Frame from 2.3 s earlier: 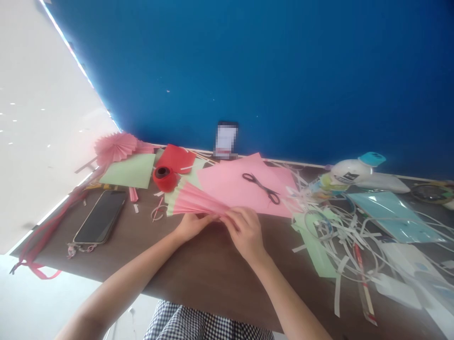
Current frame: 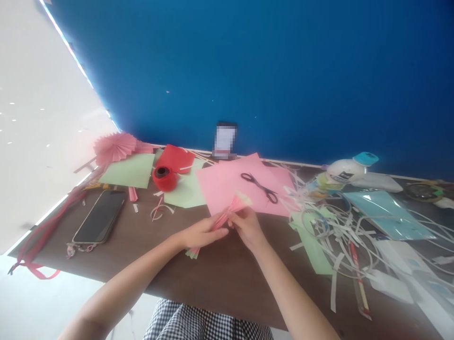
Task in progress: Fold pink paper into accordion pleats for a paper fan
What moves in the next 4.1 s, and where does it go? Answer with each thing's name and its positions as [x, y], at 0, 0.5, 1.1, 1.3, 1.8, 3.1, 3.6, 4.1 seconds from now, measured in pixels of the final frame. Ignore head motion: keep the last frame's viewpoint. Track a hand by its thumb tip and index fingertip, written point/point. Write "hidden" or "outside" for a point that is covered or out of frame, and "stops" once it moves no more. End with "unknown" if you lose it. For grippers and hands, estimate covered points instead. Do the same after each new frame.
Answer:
pleated pink paper with green edges: [221, 221] [229, 213] [233, 203] [234, 202] [228, 200] [233, 207] [241, 203] [238, 202]
left hand: [226, 229]/[232, 214] [221, 224]/[223, 232] [211, 212]/[215, 209] [208, 211]/[210, 206] [198, 200]/[200, 199] [214, 196]/[211, 189] [225, 193]/[225, 189] [228, 198]/[228, 196]
right hand: [227, 211]/[229, 211] [246, 199]/[247, 198] [267, 194]/[267, 195] [266, 194]/[267, 194] [263, 200]/[263, 195] [231, 209]/[228, 199] [238, 203]/[238, 194] [239, 203]/[236, 198]

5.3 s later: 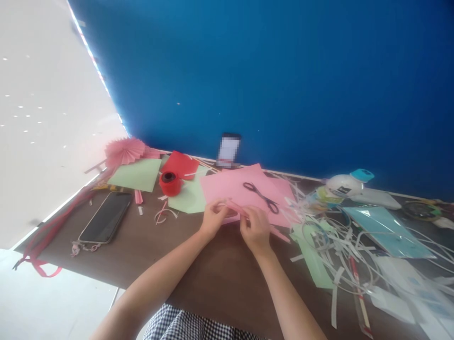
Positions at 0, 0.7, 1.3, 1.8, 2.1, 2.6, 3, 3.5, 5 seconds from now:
pleated pink paper with green edges: [243, 212] [244, 210] [244, 212] [242, 215] [240, 214] [243, 212] [238, 211] [242, 212] [237, 222]
right hand: [246, 213]/[241, 208] [245, 211]/[246, 207] [244, 212]/[245, 204] [242, 217]/[238, 210] [240, 218]/[236, 211] [243, 213]/[242, 205] [241, 212]/[238, 201] [240, 214]/[239, 207] [239, 219]/[234, 219]

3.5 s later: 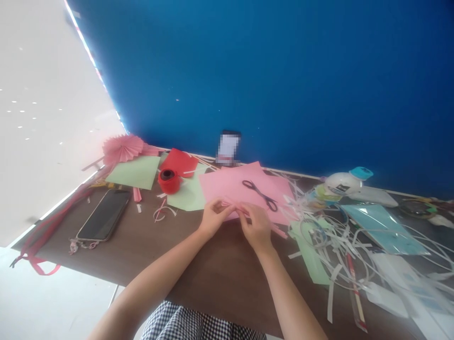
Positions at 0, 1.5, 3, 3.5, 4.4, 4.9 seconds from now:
pleated pink paper with green edges: [241, 210] [237, 219] [238, 205] [244, 206] stops
left hand: [235, 207]/[233, 205] [235, 206]/[234, 201] [235, 208]/[240, 208] [233, 205]/[240, 208] [233, 214]/[241, 201] [235, 216]/[237, 194]
right hand: [239, 211]/[239, 205] [238, 217]/[233, 216] [233, 216]/[229, 216] [238, 214]/[238, 207] [253, 206]/[254, 198] [253, 203]/[254, 202]

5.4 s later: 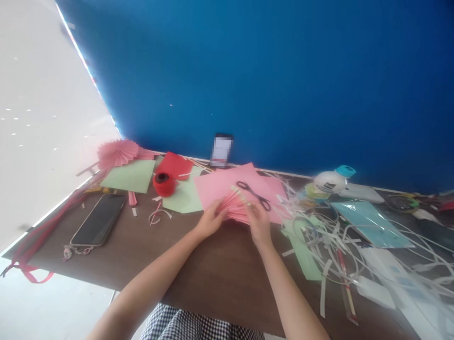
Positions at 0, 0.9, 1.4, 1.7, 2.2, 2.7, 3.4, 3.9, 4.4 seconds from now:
pleated pink paper with green edges: [236, 206] [216, 204] [221, 200] [220, 200] [222, 198] [221, 185] [178, 171] stops
flat pink paper sheet: [231, 185] [231, 185] [231, 185] [231, 185] [231, 185] [231, 185] [231, 185] [235, 192] [240, 192]
black scissors: [253, 195] [253, 195] [253, 195] [253, 195] [253, 195] [253, 195] [253, 195] [257, 196] [279, 199]
left hand: [227, 210]/[229, 197] [202, 188]/[208, 184] [199, 185]/[206, 184] [206, 192]/[203, 184] [202, 187]/[203, 184] [207, 192]/[207, 185] [219, 211]/[225, 207] [226, 219]/[229, 214] [213, 200]/[214, 203]
right hand: [245, 204]/[244, 204] [231, 212]/[232, 211] [241, 208]/[240, 205] [241, 208]/[241, 206] [246, 206]/[245, 203] [241, 198]/[242, 197] [199, 185]/[195, 180] [263, 207]/[257, 198] [274, 209]/[279, 204]

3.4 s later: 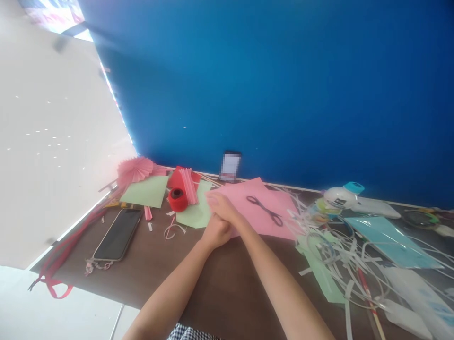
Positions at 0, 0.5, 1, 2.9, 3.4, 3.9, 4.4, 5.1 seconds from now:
flat pink paper sheet: [246, 207] [248, 209] [251, 208] [257, 205] [256, 204] [258, 215] [251, 207] [249, 204]
black scissors: [265, 210] [269, 212] [294, 216] stops
left hand: [232, 227]/[236, 222] [238, 235]/[241, 230] [225, 215]/[226, 219] [221, 209]/[216, 212] [220, 209]/[219, 206] [219, 208]/[213, 216] stops
right hand: [211, 200]/[206, 195] [275, 223]/[268, 213] [286, 225]/[291, 220] [275, 225]/[274, 224] [275, 223]/[281, 215] [281, 221]/[284, 235] [271, 225]/[272, 219] [270, 222]/[269, 224]

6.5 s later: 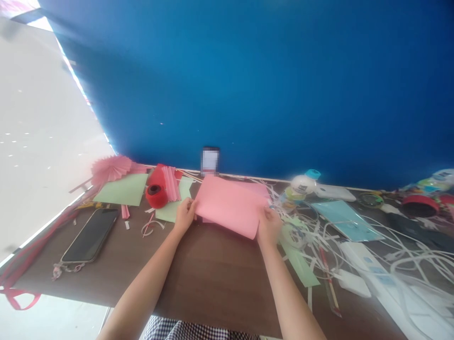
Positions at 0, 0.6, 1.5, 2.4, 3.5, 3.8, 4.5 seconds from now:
flat pink paper sheet: [228, 206] [228, 207] [228, 207] [229, 217] stops
left hand: [197, 201]/[195, 208] [198, 201]/[195, 209] [198, 202]/[196, 209] [198, 201]/[202, 201] stops

